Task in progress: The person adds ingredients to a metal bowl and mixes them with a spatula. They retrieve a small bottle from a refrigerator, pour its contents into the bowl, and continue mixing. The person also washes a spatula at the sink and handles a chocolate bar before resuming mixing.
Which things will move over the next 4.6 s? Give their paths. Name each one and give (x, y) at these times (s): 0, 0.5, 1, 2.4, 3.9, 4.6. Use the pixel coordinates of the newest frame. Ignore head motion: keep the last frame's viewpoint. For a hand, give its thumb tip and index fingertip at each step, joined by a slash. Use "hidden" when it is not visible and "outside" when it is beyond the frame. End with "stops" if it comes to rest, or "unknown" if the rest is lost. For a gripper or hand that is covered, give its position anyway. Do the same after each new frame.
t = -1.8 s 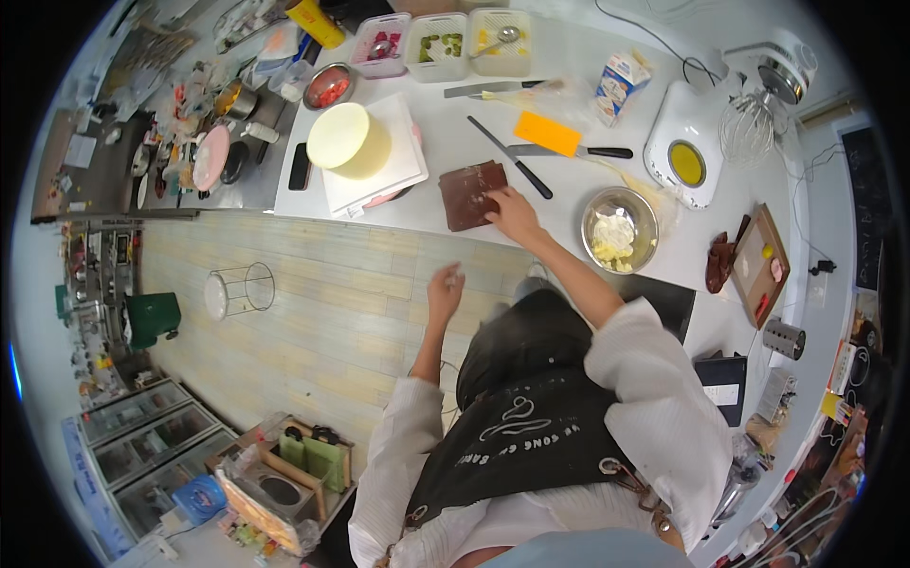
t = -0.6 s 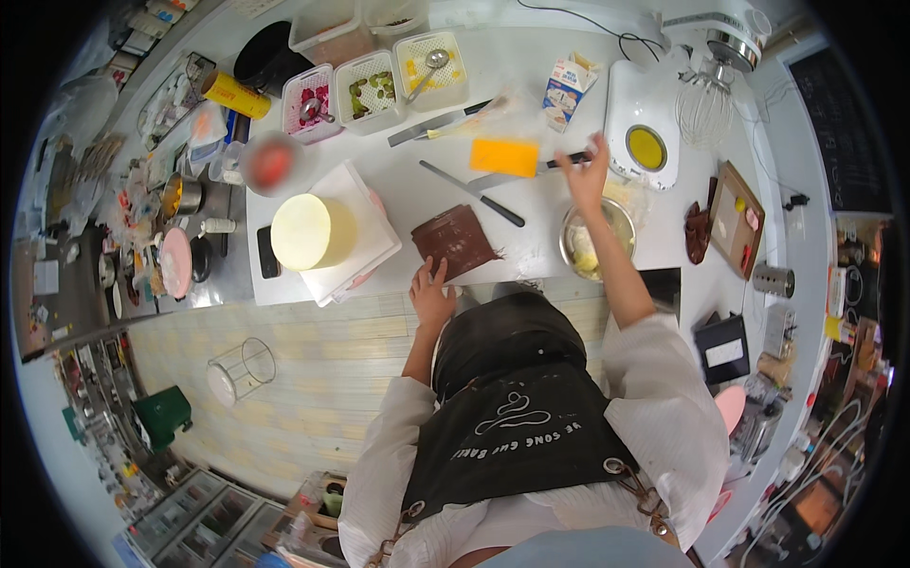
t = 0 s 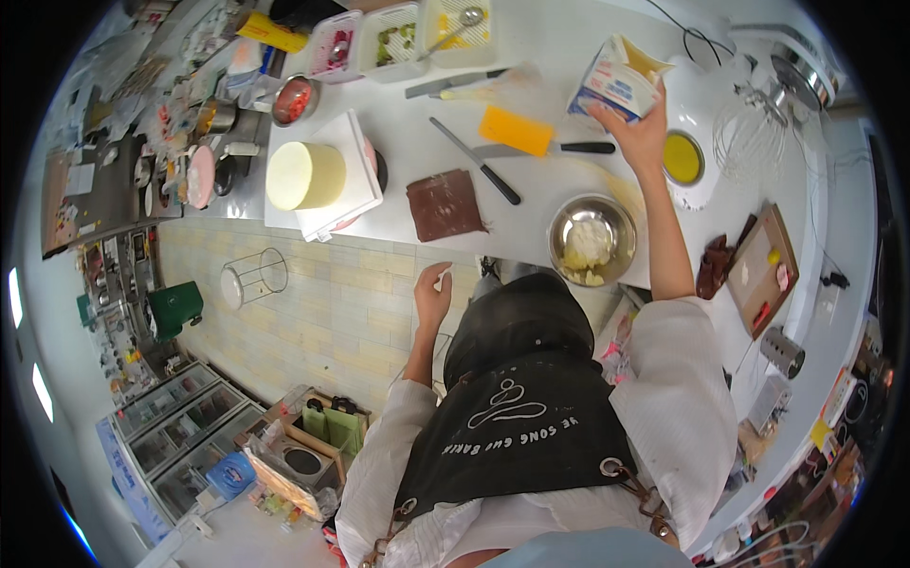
blue and white cream carton: (616, 85) (643, 319) (633, 320) (641, 315) (503, 295) hidden
stainless steel refrigerator door: hidden hidden hidden hidden (366, 299) (333, 310)
left hand: (447, 274)/(448, 264) (544, 258)/(549, 251) (533, 266)/(531, 265) (490, 255)/(487, 244) (423, 341)/(418, 342) (394, 369)/(393, 370)
right hand: (593, 109)/(627, 72) (632, 335)/(667, 287) (625, 331)/(652, 289) (629, 323)/(653, 284) (498, 319)/(494, 282) (398, 175)/(401, 157)

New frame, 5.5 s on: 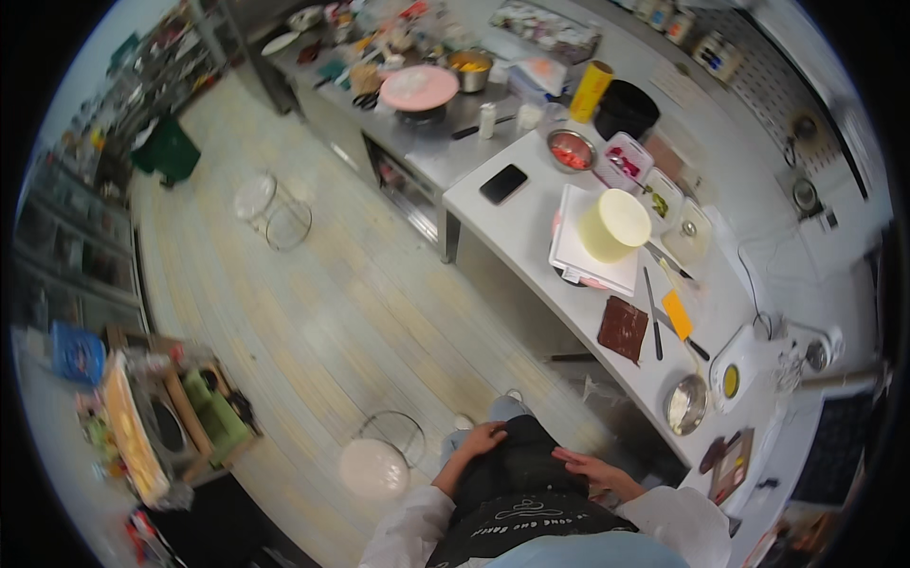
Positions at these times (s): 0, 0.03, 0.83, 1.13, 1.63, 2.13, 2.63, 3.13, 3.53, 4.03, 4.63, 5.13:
small white and orange squeeze bottle: hidden hidden hidden hidden hidden hidden hidden outside (479, 96) (466, 242) (543, 402) (615, 436)
left hand: (503, 435)/(502, 423) (491, 428)/(489, 417) (372, 304)/(371, 300) (379, 210)/(387, 221) (435, 100)/(446, 103) outside outside (478, 16)/(485, 12) (472, 108)/(490, 105) (445, 256)/(474, 253) (512, 402)/(538, 405) (595, 434)/(607, 438)
right hand: (564, 465)/(556, 449) (561, 464)/(553, 446) (461, 280)/(465, 272) (418, 211)/(431, 195) (435, 200)/(443, 187) (504, 92)/(509, 82) outside outside (472, 102)/(487, 92) (476, 251)/(488, 247) (546, 431)/(563, 420) (626, 462)/(635, 451)

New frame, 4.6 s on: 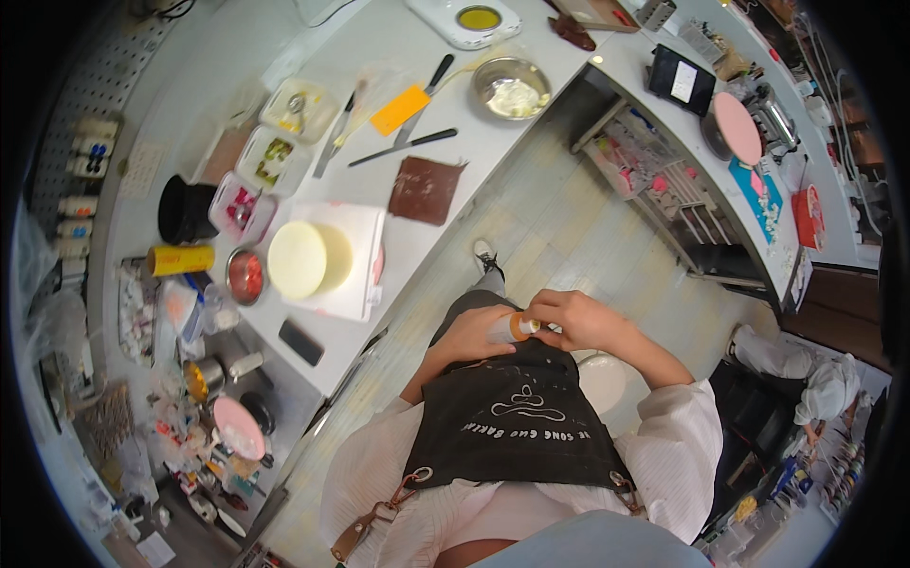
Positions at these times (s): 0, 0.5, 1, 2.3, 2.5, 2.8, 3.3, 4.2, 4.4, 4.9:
metal mixing bowl with cream: (512, 89) (512, 89) (512, 89) (508, 90) (499, 77) (492, 38) (500, 18) stops
small white and orange squeeze bottle: (512, 328) (543, 209) (518, 61) (529, 33) (518, 6) outside outside outside stops
left hand: (514, 353)/(516, 317) (548, 256)/(553, 227) (556, 107)/(524, 87) (504, 113)/(503, 119) (498, 100)/(497, 107) (490, 66)/(491, 70) (505, 52)/(505, 55) stops
right hand: (543, 335)/(532, 320) (585, 215)/(573, 204) (551, 103)/(513, 76) (562, 40)/(531, 32) (554, 14)/(520, 5) outside outside outside stops

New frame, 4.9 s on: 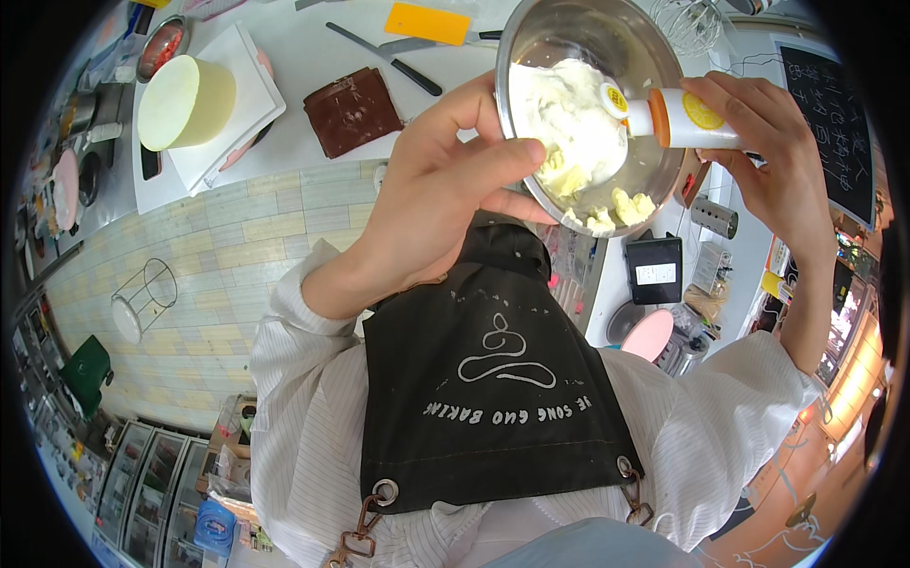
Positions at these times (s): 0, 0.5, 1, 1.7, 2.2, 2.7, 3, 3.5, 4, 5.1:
metal mixing bowl with cream: (591, 114) (585, 114) (528, 106) (223, 315) (150, 371) (114, 378) (94, 368) (58, 349) (40, 347) (48, 395)
small white and orange squeeze bottle: (697, 118) (688, 117) (753, 125) (343, 218) (142, 263) (108, 174) (130, 154) (129, 148) hidden hidden
left hand: (541, 147)/(521, 162) (535, 148)/(513, 165) (457, 153)/(461, 147) (244, 369)/(235, 351) (176, 401)/(169, 392) (132, 401)/(129, 395) (108, 390)/(107, 385) (66, 369)/(66, 362) (47, 359)/(47, 356) (51, 395)/(52, 396)
right hand: (728, 148)/(698, 87) (725, 145)/(691, 85) (734, 154)/(740, 92) (392, 179)/(416, 62) (161, 236)/(149, 198) (130, 162)/(130, 133) (160, 146)/(167, 122) (145, 216)/(154, 206) (46, 284)/(52, 274) (31, 331)/(31, 328)

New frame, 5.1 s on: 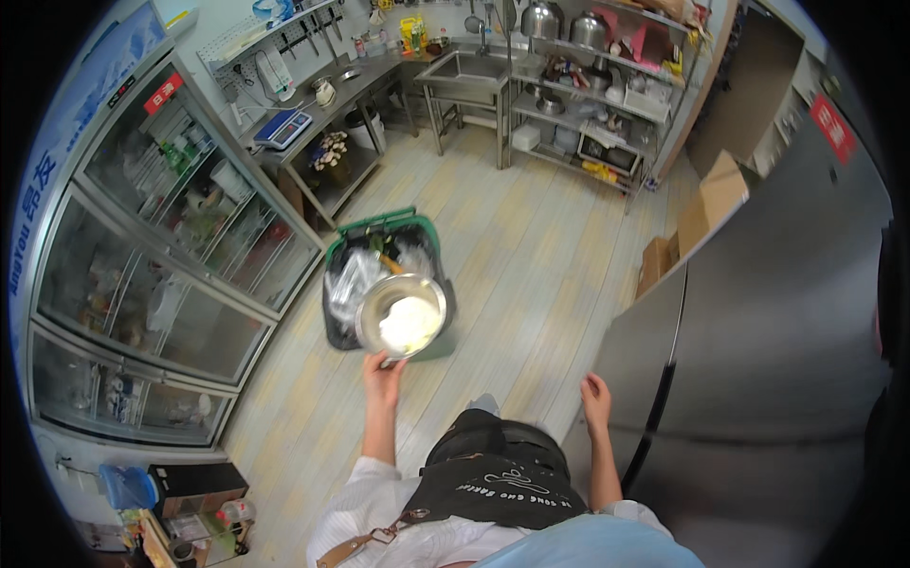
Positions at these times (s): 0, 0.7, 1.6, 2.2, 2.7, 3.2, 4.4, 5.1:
metal mixing bowl with cream: (401, 315) (406, 121) (371, 80) (367, 74) (371, 74) (366, 72) stops
red silicone spatula: hidden (493, 81) (493, 81) (494, 100) (489, 103) (492, 89) (470, 83) (486, 88)
left hand: (383, 354)/(380, 347) (398, 138)/(396, 136) (366, 84)/(365, 85) (365, 70)/(364, 74) (366, 70)/(367, 74) (361, 72)/(361, 75) stops
right hand: (582, 383)/(587, 375) (579, 286)/(588, 290) (479, 90)/(478, 92) (496, 98)/(500, 100) (489, 104)/(495, 109) (494, 91)/(497, 93) (470, 79)/(469, 84) (488, 87)/(487, 88)

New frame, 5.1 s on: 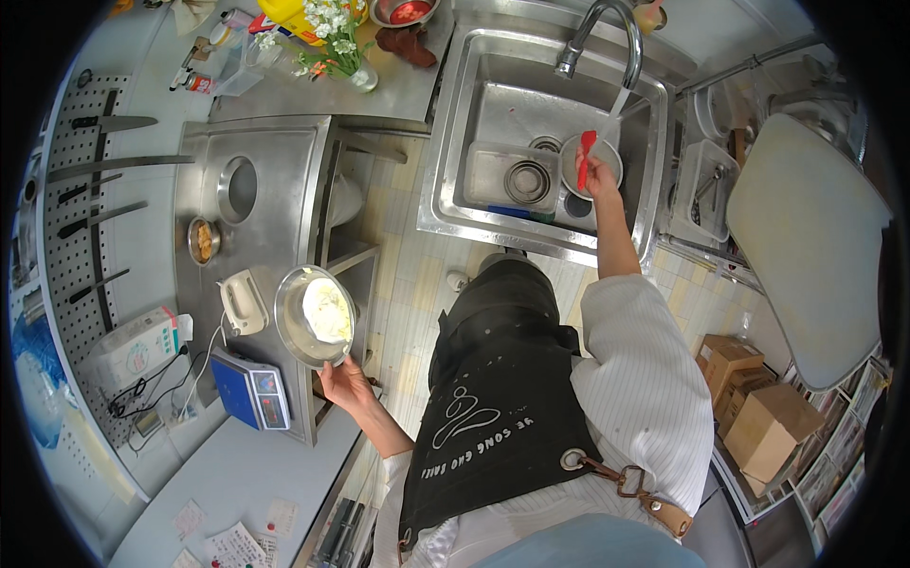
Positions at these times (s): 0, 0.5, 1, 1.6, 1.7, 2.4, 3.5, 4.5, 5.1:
metal mixing bowl with cream: (314, 317) (323, 314) (326, 297) (325, 304) (327, 304) (329, 298) (337, 291) (340, 281) (339, 290)
red silicone spatula: (584, 159) (585, 153) (588, 183) (585, 174) (585, 174) (582, 172) (584, 163) (633, 158) (549, 150)
left hand: (326, 365)/(320, 347) (336, 362)/(325, 343) (334, 350)/(328, 331) (336, 354)/(328, 336) (336, 354)/(328, 336) (338, 349)/(330, 331) (343, 342)/(333, 324) (346, 334)/(338, 315) (349, 342)/(337, 323)
right hand: (588, 153)/(580, 147) (585, 145)/(579, 142) (591, 172)/(576, 169) (588, 165)/(578, 160) (587, 168)/(578, 162) (588, 146)/(584, 147) (597, 140)/(593, 135) (661, 149)/(659, 145) (581, 120)/(567, 118)

